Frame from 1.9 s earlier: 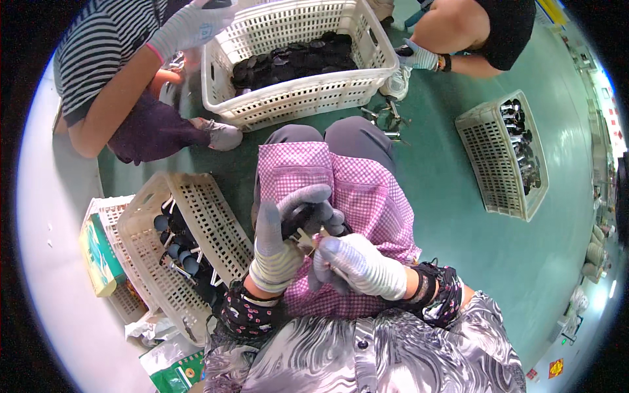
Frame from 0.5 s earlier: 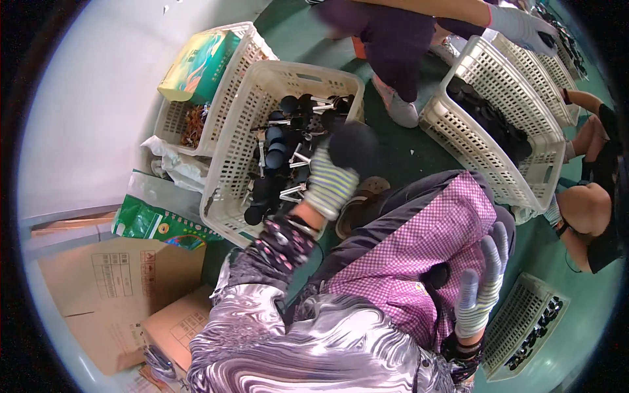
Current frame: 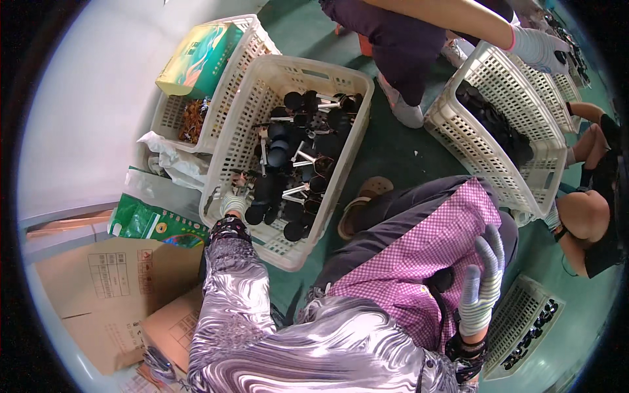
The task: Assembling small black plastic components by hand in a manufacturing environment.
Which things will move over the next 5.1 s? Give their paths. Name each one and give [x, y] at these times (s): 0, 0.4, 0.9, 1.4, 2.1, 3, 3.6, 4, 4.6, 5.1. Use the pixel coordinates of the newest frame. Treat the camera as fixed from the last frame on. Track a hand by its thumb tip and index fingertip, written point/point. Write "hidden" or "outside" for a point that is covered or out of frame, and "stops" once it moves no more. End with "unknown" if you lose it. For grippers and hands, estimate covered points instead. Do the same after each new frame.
curved metal bracket: hidden hidden hidden [482, 240] [468, 238] [486, 243] [492, 270] [500, 266] [505, 273] [493, 288]
left hand: [248, 193]/[237, 194] [264, 165]/[250, 158] [439, 275]/[457, 274] [431, 283]/[443, 279] [447, 303]/[443, 285] [451, 283]/[460, 274] [445, 289]/[461, 279] [439, 295]/[461, 278] [439, 291]/[455, 277] [426, 302]/[453, 283]
right hand: [474, 265]/[482, 241] [491, 265]/[499, 242] [524, 270]/[530, 257] [479, 249]/[476, 248] [465, 248]/[471, 250] [489, 249]/[483, 251] [510, 264]/[516, 258] [501, 266]/[528, 247] [501, 276]/[511, 262] [501, 284]/[517, 273]

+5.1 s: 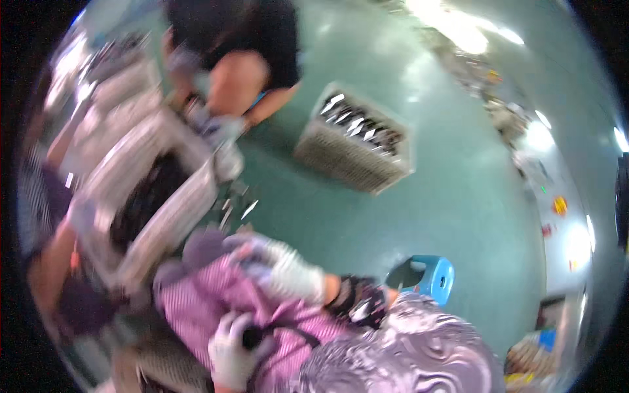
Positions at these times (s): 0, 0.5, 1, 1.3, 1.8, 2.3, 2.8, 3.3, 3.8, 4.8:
black plastic disc: [253, 338] [214, 344] [212, 341] [213, 336] [225, 340] [178, 381] outside hidden hidden hidden
curved metal bracket: [236, 308] [239, 357] [240, 351] [235, 344] [237, 341] [194, 382] outside outside hidden hidden
left hand: [277, 342]/[254, 318] [176, 337]/[208, 315] [173, 336]/[204, 309] [175, 332]/[215, 305] [190, 333]/[234, 310] [258, 317]/[243, 288] outside outside [207, 349]/[195, 342] [261, 344]/[263, 338]
right hand: [248, 271]/[237, 248] [262, 363]/[275, 368] [254, 352]/[267, 363] [236, 335]/[270, 355] [238, 336]/[274, 354] [255, 294]/[239, 294] [230, 351]/[203, 340] [227, 344]/[207, 341] [208, 290]/[190, 283] [269, 214]/[270, 214]

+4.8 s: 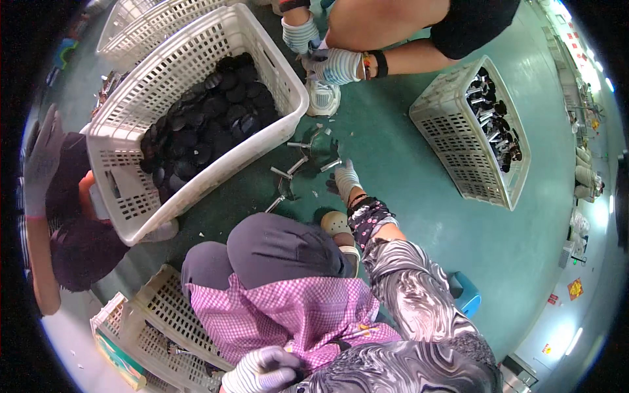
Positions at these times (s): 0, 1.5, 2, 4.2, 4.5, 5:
curved metal bracket: [328, 159] outside outside [225, 380] hidden hidden
left hand: [294, 374]/[297, 362] [197, 361]/[217, 337] [194, 358]/[216, 340] [228, 380]/[226, 383] [244, 364]/[236, 368] [203, 370]/[194, 373]
right hand: [333, 164]/[334, 163] outside/[281, 388] outside/[280, 390] [240, 386]/[215, 364] [248, 379]/[228, 356] [255, 359]/[225, 349]

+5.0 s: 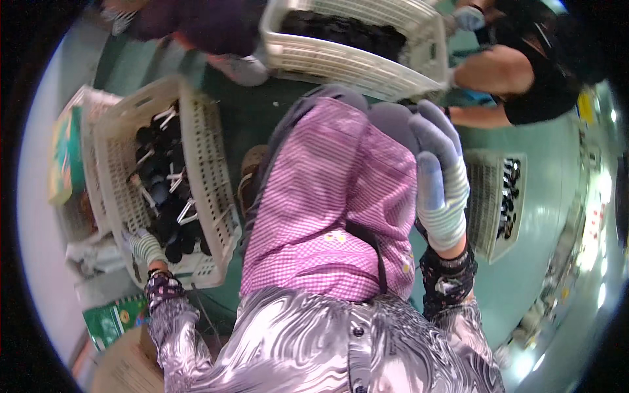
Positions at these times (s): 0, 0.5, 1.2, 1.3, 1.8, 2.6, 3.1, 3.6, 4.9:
left hand: [140, 230]/[125, 227] [267, 159]/[263, 129] [231, 127]/[221, 112] [237, 141]/[229, 113] [314, 156]/[316, 124] [307, 176]/[307, 152] [344, 161]/[341, 129] [322, 158]/[324, 131] [334, 149]/[330, 112]
right hand: [422, 156]/[419, 125] [419, 187]/[432, 169] [431, 173]/[433, 170] [427, 170]/[434, 157] [402, 188]/[404, 186] [428, 193]/[428, 184] [430, 178]/[432, 175] [447, 201]/[454, 202] [425, 189]/[430, 186]

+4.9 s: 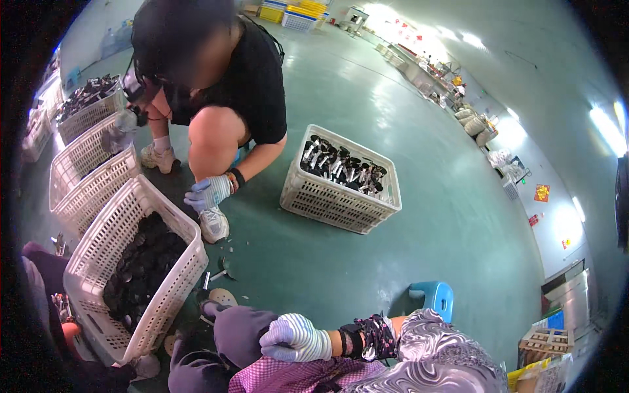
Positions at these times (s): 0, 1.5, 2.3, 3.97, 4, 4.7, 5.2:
right hand: [269, 351]/[268, 346] [271, 352]/[269, 346] [269, 352]/[270, 347] [272, 351]/[271, 345] [272, 352]/[272, 345] [286, 345]/[285, 339] [291, 341]/[291, 339]

